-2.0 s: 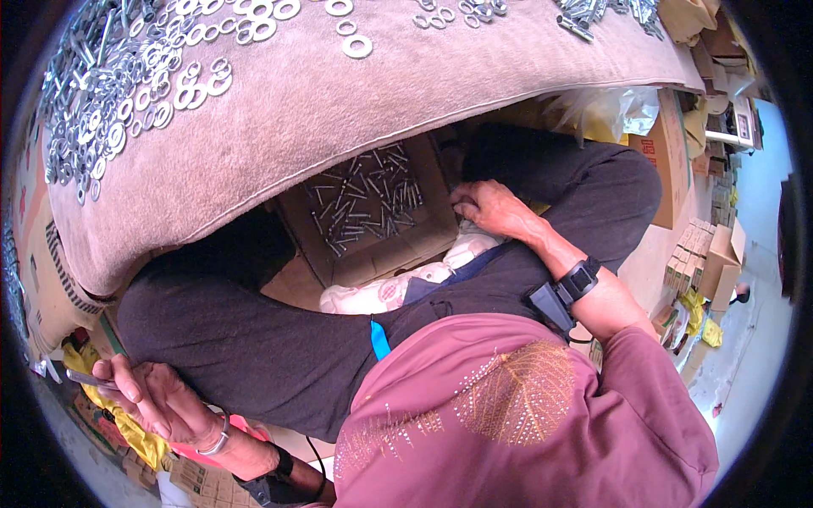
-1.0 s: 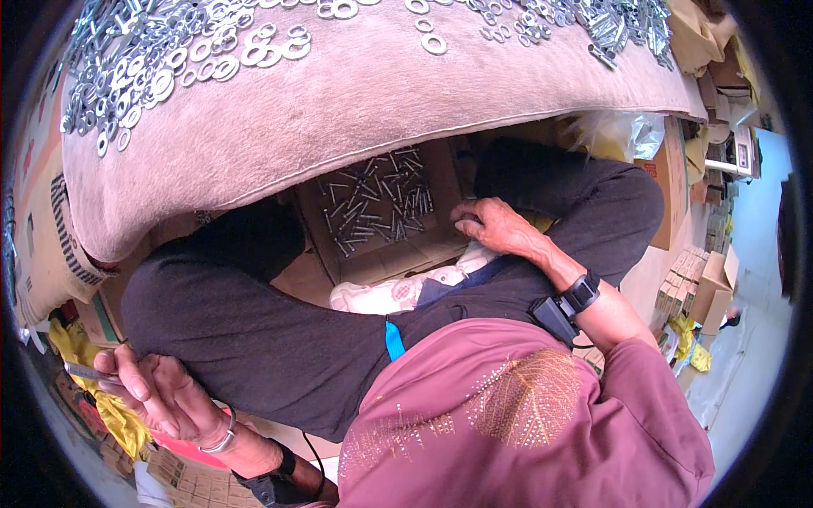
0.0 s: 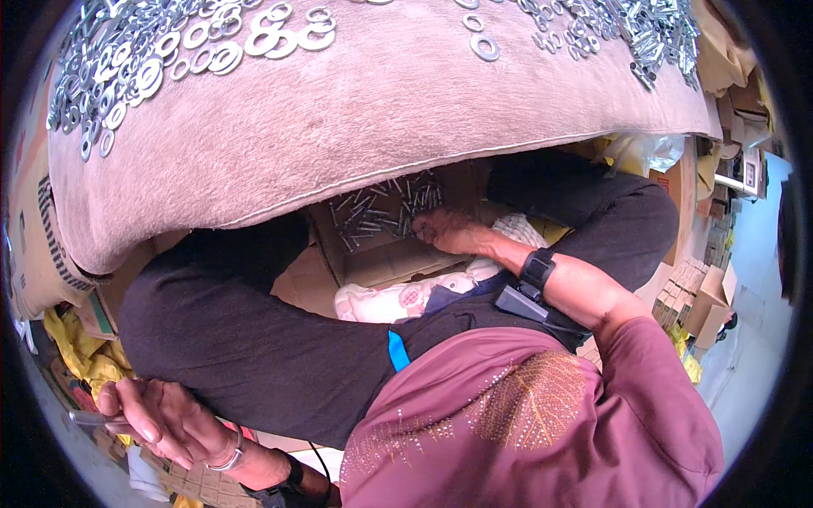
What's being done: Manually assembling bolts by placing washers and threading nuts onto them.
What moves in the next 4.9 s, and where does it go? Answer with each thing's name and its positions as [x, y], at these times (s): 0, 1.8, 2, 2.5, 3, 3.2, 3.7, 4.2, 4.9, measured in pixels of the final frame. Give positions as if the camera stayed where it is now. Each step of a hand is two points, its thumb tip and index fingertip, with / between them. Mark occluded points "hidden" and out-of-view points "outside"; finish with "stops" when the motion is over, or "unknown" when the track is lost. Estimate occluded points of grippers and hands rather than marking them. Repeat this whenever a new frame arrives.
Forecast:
bunch of steel bolts: [86, 418] [88, 425] [90, 438] [97, 461] [98, 427] [100, 413] [108, 373] [339, 321] [442, 236]
steel expansion sleeve: hidden hidden hidden hidden hidden hidden [349, 259] [593, 170] [608, 122]
left hand: [106, 407]/[116, 410] [110, 422]/[110, 410] [109, 423]/[122, 430] [110, 436]/[121, 445] [125, 438]/[143, 455] [127, 452]/[147, 456] [131, 393]/[125, 351] [423, 284]/[447, 251] [518, 199]/[518, 181]
right hand: [420, 235]/[420, 235] [399, 248]/[394, 231] [405, 212]/[388, 193] [407, 229]/[394, 215] [377, 231]/[373, 219] [366, 232]/[366, 219] [346, 245]/[345, 250] [621, 174]/[589, 138] [628, 133]/[609, 87]

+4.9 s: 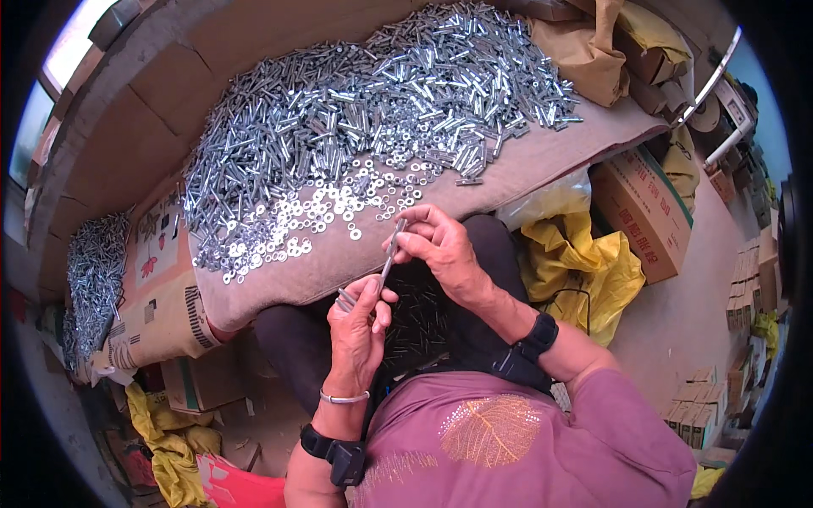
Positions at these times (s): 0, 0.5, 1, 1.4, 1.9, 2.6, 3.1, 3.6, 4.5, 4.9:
bunch of steel bolts: [347, 300] [349, 307] [338, 306] [332, 291] [359, 285] [326, 289] [352, 271] [342, 271] [345, 271] [349, 293]
steel expansion sleeve: [396, 237] [391, 249] [364, 288] [356, 266] [387, 264] [351, 268] [383, 250] [372, 245] [377, 249] [380, 265]
flat steel washer: [354, 234] [354, 234] [354, 234] [367, 240] [385, 250] [349, 252] [360, 243] [372, 233] [377, 236] hidden
small hex nut: hidden hidden hidden hidden hidden hidden hidden hidden [376, 228] [383, 258]
left hand: [370, 282]/[380, 277] [368, 290]/[381, 285] [350, 288]/[366, 284] [348, 270]/[359, 272] [380, 264]/[391, 264] [342, 268]/[354, 268] [374, 249]/[385, 251] [362, 249]/[372, 248] [365, 253]/[380, 254] [374, 274]/[378, 271]
right hand: [403, 236]/[398, 222] [398, 248]/[393, 233] [373, 276]/[366, 255] [363, 232]/[364, 225] [394, 246]/[390, 237] [358, 229]/[360, 220] [389, 228]/[393, 224] [387, 222]/[385, 220] [385, 228]/[382, 224] [386, 249]/[384, 246]

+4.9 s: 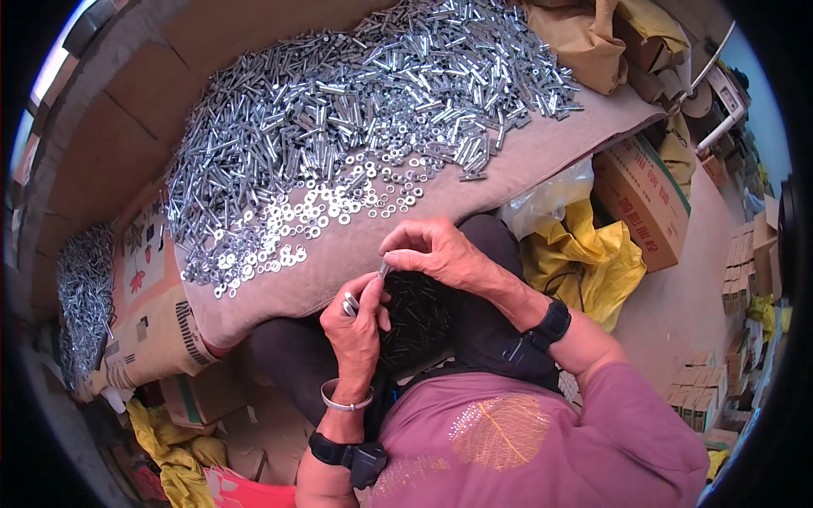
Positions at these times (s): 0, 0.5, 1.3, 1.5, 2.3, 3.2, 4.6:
bunch of steel bolts: [351, 304] [331, 311] [336, 298] [326, 298] [349, 301] [353, 306] [340, 296]
steel expansion sleeve: [382, 272] [357, 277] hidden hidden hidden hidden hidden
steel expansion sleeve: hidden hidden hidden hidden [388, 225] [406, 243] [365, 273]
small hex nut: [386, 264] [360, 266] hidden hidden hidden hidden hidden
left hand: [377, 281]/[380, 278] [353, 288]/[354, 282] [355, 280]/[368, 272] [342, 275]/[352, 269] [374, 277]/[383, 271] [381, 284]/[387, 277] [353, 274]/[367, 271]
right hand: [389, 254]/[386, 251] [374, 281]/[348, 294] [356, 257]/[357, 254] [361, 201]/[356, 186] [394, 225]/[386, 206] [409, 236]/[393, 227] [363, 219]/[363, 209]

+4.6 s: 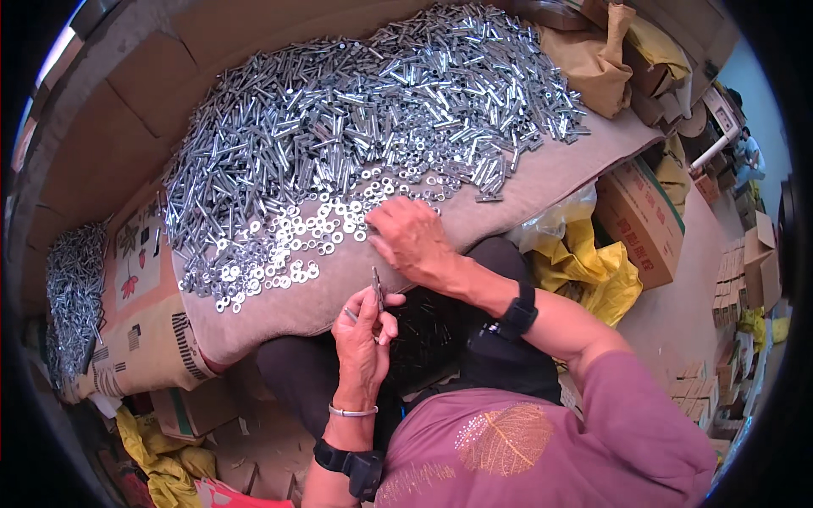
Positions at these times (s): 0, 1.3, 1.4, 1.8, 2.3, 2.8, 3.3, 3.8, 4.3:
bunch of steel bolts: [352, 315] [370, 291] [374, 289] [387, 277] [377, 273] [374, 273] [377, 283] [380, 313] [385, 331]
steel expansion sleeve: [379, 292] [397, 269] [402, 265] [416, 253] [404, 241] [398, 241] [407, 254] [415, 287] [417, 298]
flat steel washer: hidden [395, 252] [400, 249] [402, 241] [403, 231] [398, 230] [406, 240] hidden hidden
small hex nut: hidden hidden hidden hidden hidden hidden [407, 231] [420, 272] [424, 288]
left hand: [367, 294]/[380, 290] [388, 269]/[399, 267] [393, 266]/[403, 264] [411, 252]/[416, 252] [397, 249]/[404, 250] [391, 248]/[400, 249] [398, 259]/[407, 259] [408, 292]/[416, 291] [410, 309]/[408, 303]
right hand: [378, 237]/[378, 227] [411, 232]/[412, 228] [413, 234]/[416, 230] [425, 233]/[427, 227] [415, 210]/[409, 201] [402, 197]/[402, 196] [422, 236]/[422, 226] [433, 270]/[428, 262] [429, 289]/[421, 284]

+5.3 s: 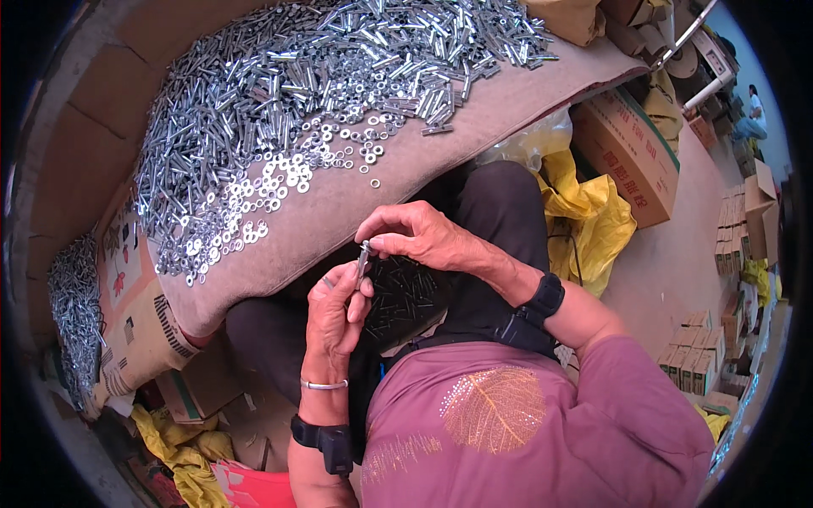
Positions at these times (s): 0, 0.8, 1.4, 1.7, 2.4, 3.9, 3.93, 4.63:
bunch of steel bolts: [328, 283] [324, 287] [390, 229] [376, 225] [382, 227] [329, 213] [329, 213] [341, 233]
steel expansion sleeve: [362, 263] [340, 262] hidden hidden hidden hidden hidden hidden
steel expansion sleeve: hidden hidden hidden hidden [386, 204] [326, 204] [326, 204] [340, 226]
small hex nut: [366, 245] [344, 255] hidden hidden hidden hidden hidden hidden
left hand: [352, 266]/[364, 266] [335, 270]/[327, 258] [385, 240]/[388, 232] [369, 238]/[376, 227] [374, 234]/[382, 225] [320, 221]/[329, 212] [321, 221]/[330, 212] [331, 230]/[342, 226]
right hand: [373, 244]/[362, 238] [357, 289]/[356, 277] [404, 205]/[404, 200] [438, 141]/[434, 132] [392, 203]/[384, 186] [333, 187]/[334, 182] [333, 188]/[334, 182] [346, 221]/[336, 207]

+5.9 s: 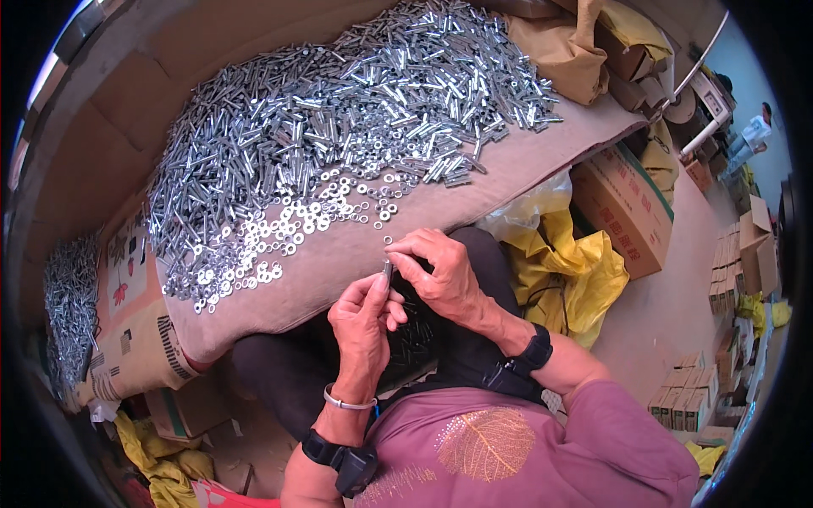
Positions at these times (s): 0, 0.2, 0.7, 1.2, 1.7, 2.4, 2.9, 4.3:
bunch of steel bolts: [386, 278] [388, 278] [376, 280] [384, 274] [387, 289] [319, 303] hidden hidden
steel expansion sleeve: [387, 272] [388, 273] [377, 270] [385, 265] [390, 283] [320, 297] hidden hidden
small hex nut: hidden hidden hidden [387, 242] [393, 273] [322, 289] hidden hidden
left hand: [381, 279]/[389, 277] [382, 282]/[392, 278] [365, 274]/[379, 272] [374, 272]/[386, 272] [383, 293]/[388, 293] [316, 314]/[315, 303] [338, 333]/[337, 321] [165, 245]/[153, 233]
right hand: [397, 259]/[398, 251] [400, 263]/[399, 252] [397, 225]/[398, 221] [398, 245]/[399, 241] [398, 267]/[393, 262] [351, 332]/[352, 297] [331, 263]/[345, 219] [341, 257]/[332, 232]

